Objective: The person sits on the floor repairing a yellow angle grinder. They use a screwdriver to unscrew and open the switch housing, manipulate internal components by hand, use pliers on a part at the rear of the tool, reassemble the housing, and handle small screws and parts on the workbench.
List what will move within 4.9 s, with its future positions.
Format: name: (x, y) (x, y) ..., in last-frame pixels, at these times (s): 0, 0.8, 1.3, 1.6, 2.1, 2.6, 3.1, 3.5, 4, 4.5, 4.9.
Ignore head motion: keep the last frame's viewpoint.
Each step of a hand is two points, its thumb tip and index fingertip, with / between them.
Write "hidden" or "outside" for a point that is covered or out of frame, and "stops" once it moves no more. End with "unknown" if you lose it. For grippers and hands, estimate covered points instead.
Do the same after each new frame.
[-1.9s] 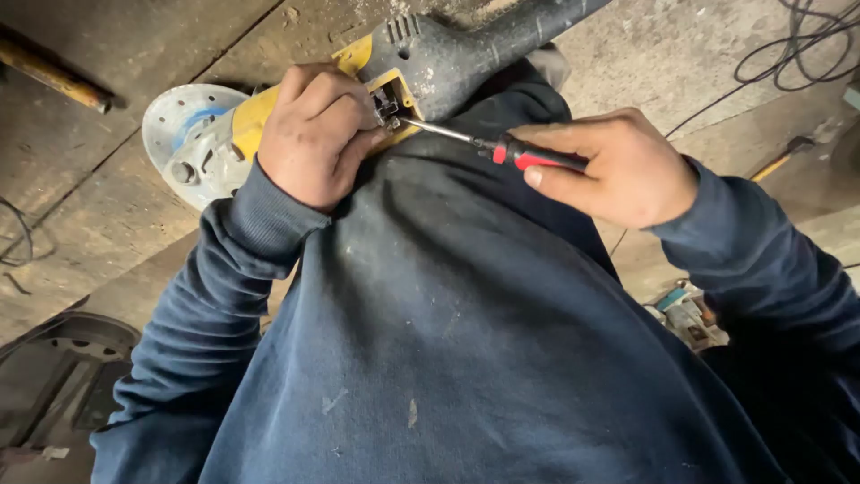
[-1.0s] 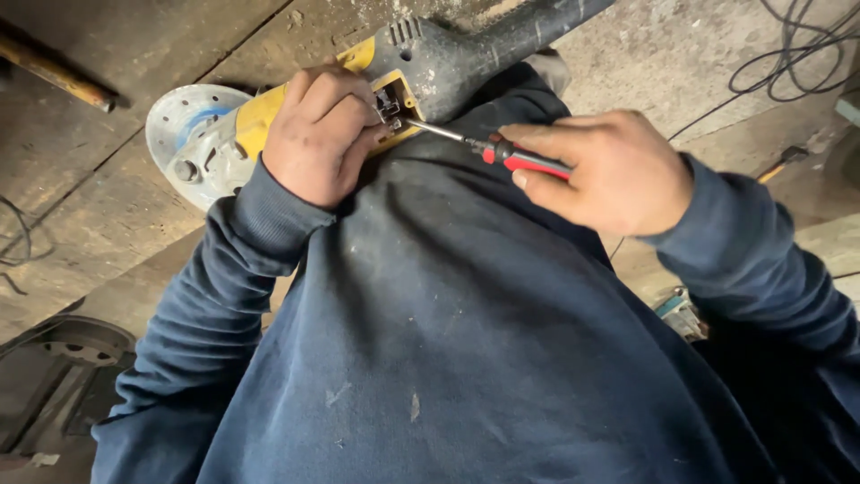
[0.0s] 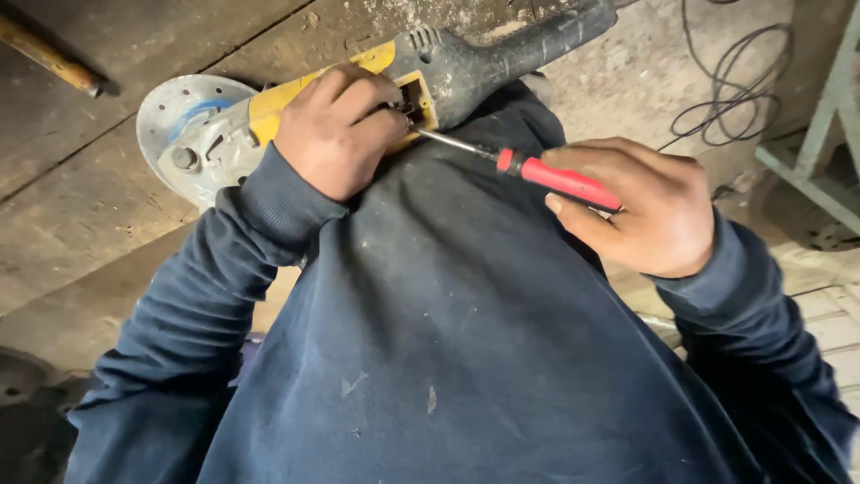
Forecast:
yellow angle grinder: (360, 91) (349, 90) (349, 86) (349, 87) (350, 85) (352, 88) (347, 88) (349, 90) (346, 86) (330, 96) (348, 104)
red and black screwdriver: (521, 165) (454, 187) (441, 189) (435, 189) (403, 193) (393, 195) (405, 184) (410, 176) (429, 171) (614, 55) outside
left hand: (388, 134)/(397, 122) (379, 129)/(379, 116) (380, 127)/(383, 116) (382, 127)/(384, 118) (383, 129)/(385, 119) (385, 132)/(389, 121) (380, 130)/(384, 118) (378, 132)/(380, 125) (376, 126)/(380, 114) (370, 133)/(371, 117) (399, 141)/(392, 128)
right hand: (558, 197)/(557, 156) (467, 205)/(495, 201) (451, 209)/(480, 201) (448, 206)/(473, 200) (412, 221)/(431, 203) (405, 239)/(418, 193) (409, 226)/(480, 221) (429, 233)/(478, 210) (456, 215)/(481, 175) (584, 123)/(597, 111) outside

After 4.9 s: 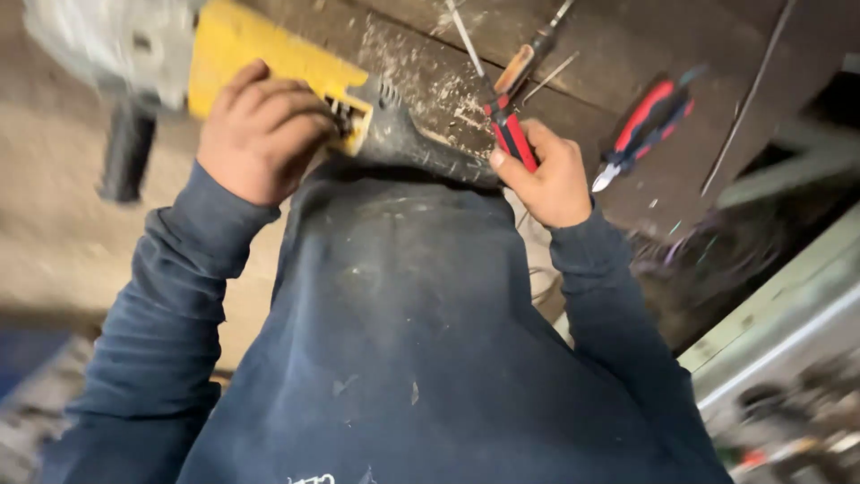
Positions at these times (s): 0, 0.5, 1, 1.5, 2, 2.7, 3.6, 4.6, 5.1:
yellow angle grinder: (289, 83) (347, 122) stops
red and black screwdriver: (499, 110) (458, 128) (602, 92) (634, 133) (513, 138) (500, 129) (391, 161) (353, 172) (315, 185)
worn orange-handled screwdriver: (531, 54) (531, 54) (527, 73) (509, 96) (369, 226) (368, 219) (365, 197) (367, 210) (376, 210)
left hand: (322, 138)/(326, 124) (391, 240)/(384, 230) (524, 142)/(513, 87) (523, 107)/(497, 82) (401, 217)/(407, 204) (414, 205)/(412, 205) (400, 180)/(417, 187) (390, 191)/(409, 189) (390, 193)/(411, 188)
right hand: (495, 161)/(512, 153) (470, 171)/(479, 149) (586, 152)/(579, 127) (615, 189)/(608, 165) (522, 189)/(525, 164) (508, 178)/(515, 155) (415, 186)/(398, 142) (378, 189)/(349, 154) (333, 199)/(305, 167)

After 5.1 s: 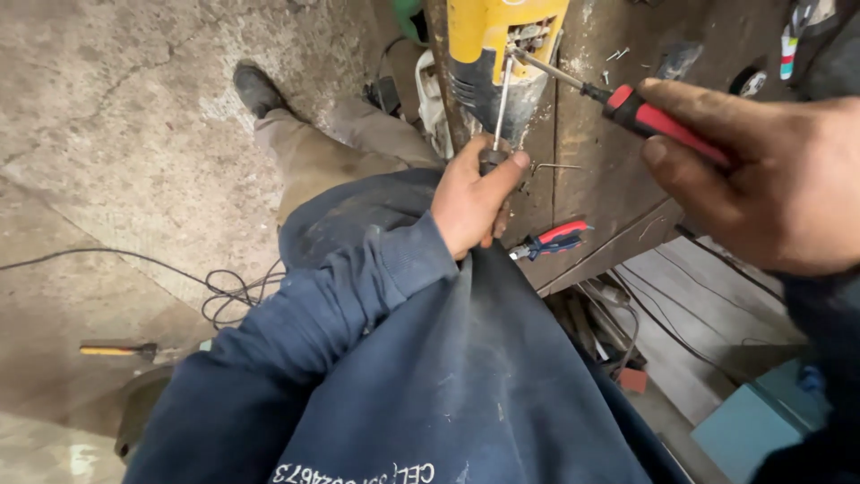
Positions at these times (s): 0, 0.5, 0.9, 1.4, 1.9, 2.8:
red and black screwdriver: (625, 104) (613, 83) (599, 90) (606, 83) (616, 83) (601, 87)
left hand: (524, 154)/(516, 164) (517, 160)/(505, 168) (515, 161)/(502, 161) (518, 162)/(500, 157) (519, 167)/(494, 147) (506, 165)/(486, 141)
right hand: (652, 141)/(658, 83) (658, 86)/(652, 83) (630, 104)/(639, 92) (636, 101)/(652, 78) (648, 106)/(658, 79) (626, 89)/(641, 67)

